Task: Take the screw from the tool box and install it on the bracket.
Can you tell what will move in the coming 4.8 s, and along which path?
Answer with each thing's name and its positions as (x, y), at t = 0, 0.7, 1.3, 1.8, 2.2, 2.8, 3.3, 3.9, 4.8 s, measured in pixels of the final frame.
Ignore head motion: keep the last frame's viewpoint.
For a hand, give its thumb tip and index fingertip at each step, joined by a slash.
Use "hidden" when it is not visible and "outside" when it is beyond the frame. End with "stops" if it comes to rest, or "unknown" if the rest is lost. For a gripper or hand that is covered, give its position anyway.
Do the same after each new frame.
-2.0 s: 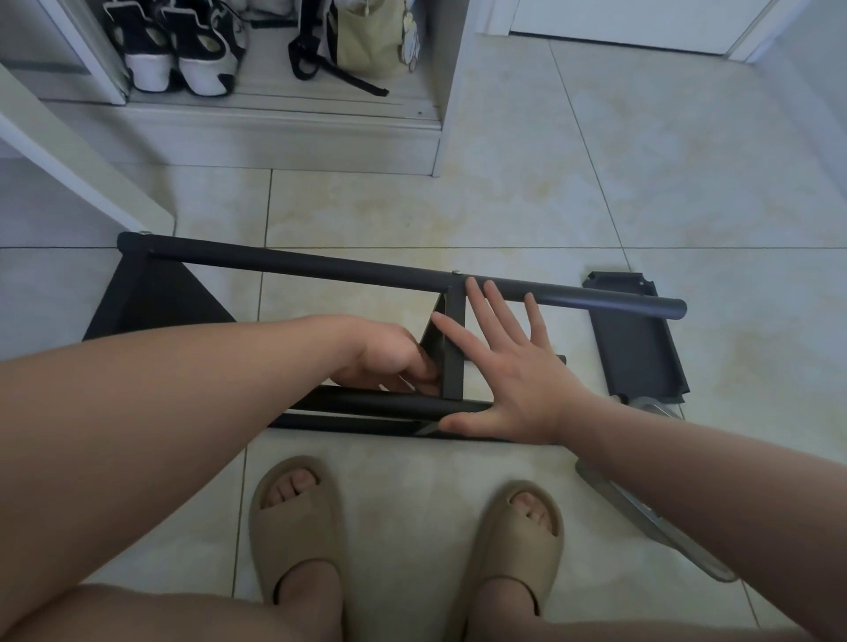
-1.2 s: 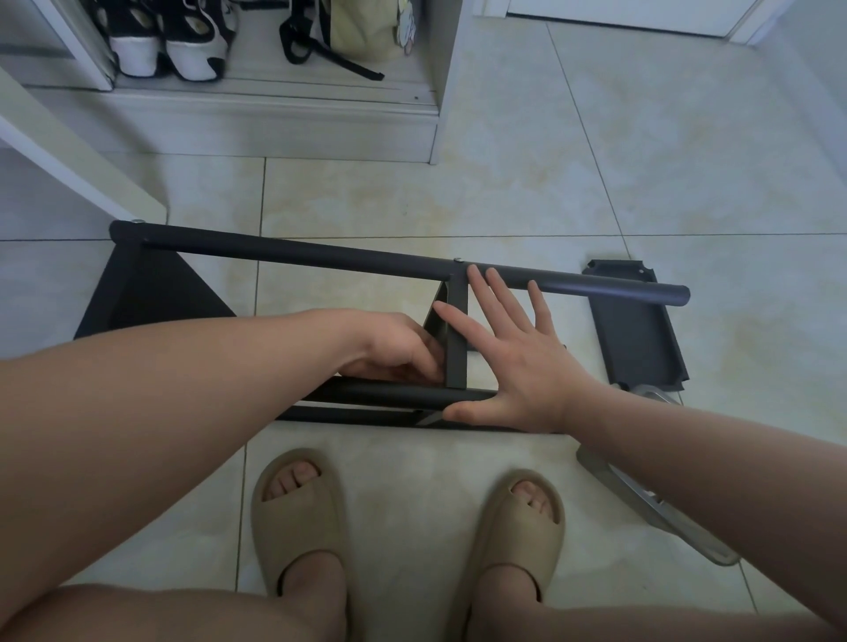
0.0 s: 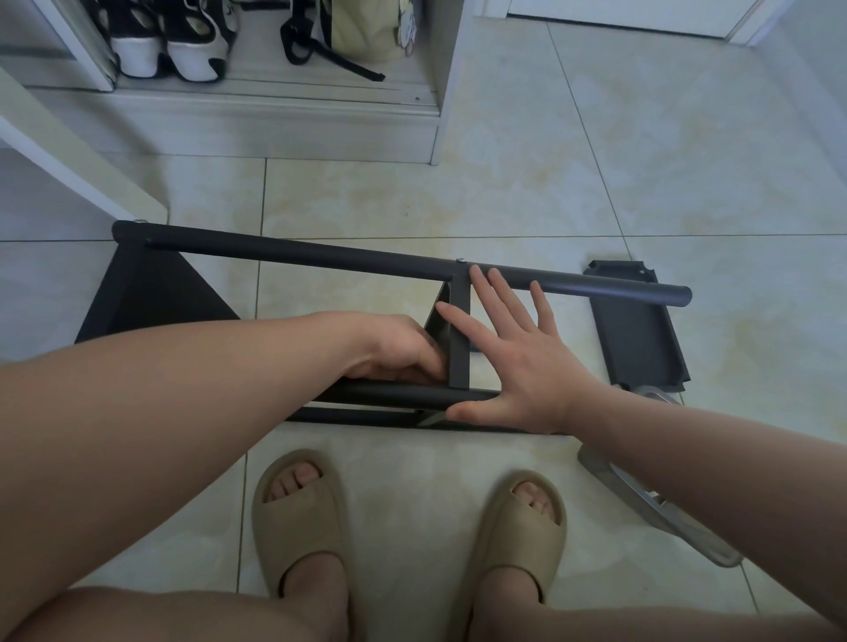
left hand: (438, 385)/(450, 386) (440, 386)/(453, 397) (439, 386)/(457, 395) (439, 383)/(455, 403) (441, 384)/(451, 399) (441, 383)/(457, 401) (443, 385)/(451, 398) stops
right hand: (444, 410)/(442, 299) (443, 410)/(441, 300) (443, 410)/(441, 300) (442, 411)/(441, 300) (443, 410)/(441, 301) (444, 409)/(441, 301) (443, 411)/(440, 302) (442, 410)/(457, 285) (443, 411)/(457, 286)

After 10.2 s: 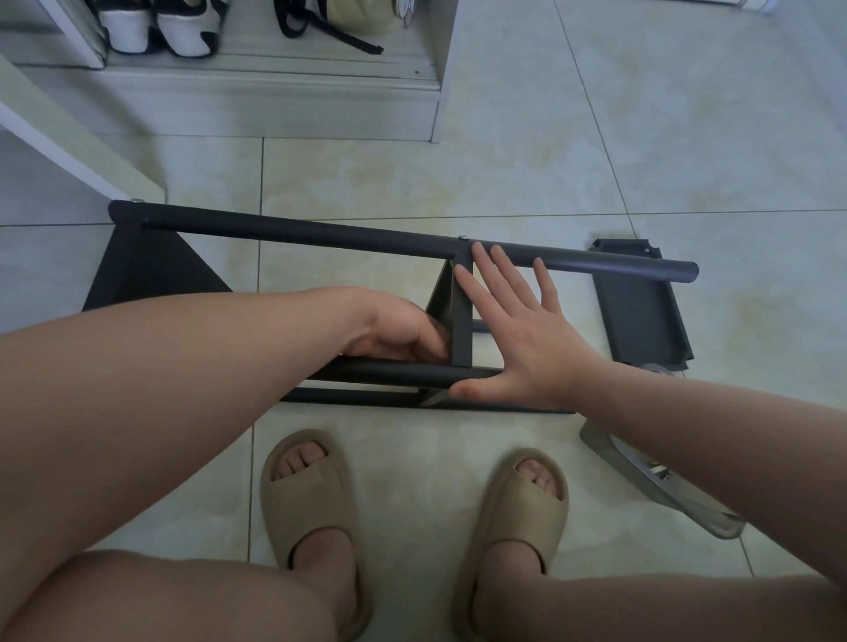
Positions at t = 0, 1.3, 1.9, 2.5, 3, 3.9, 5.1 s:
left hand: (437, 368)/(457, 378) (442, 366)/(456, 366) (446, 362)/(450, 376) (444, 354)/(449, 369) stops

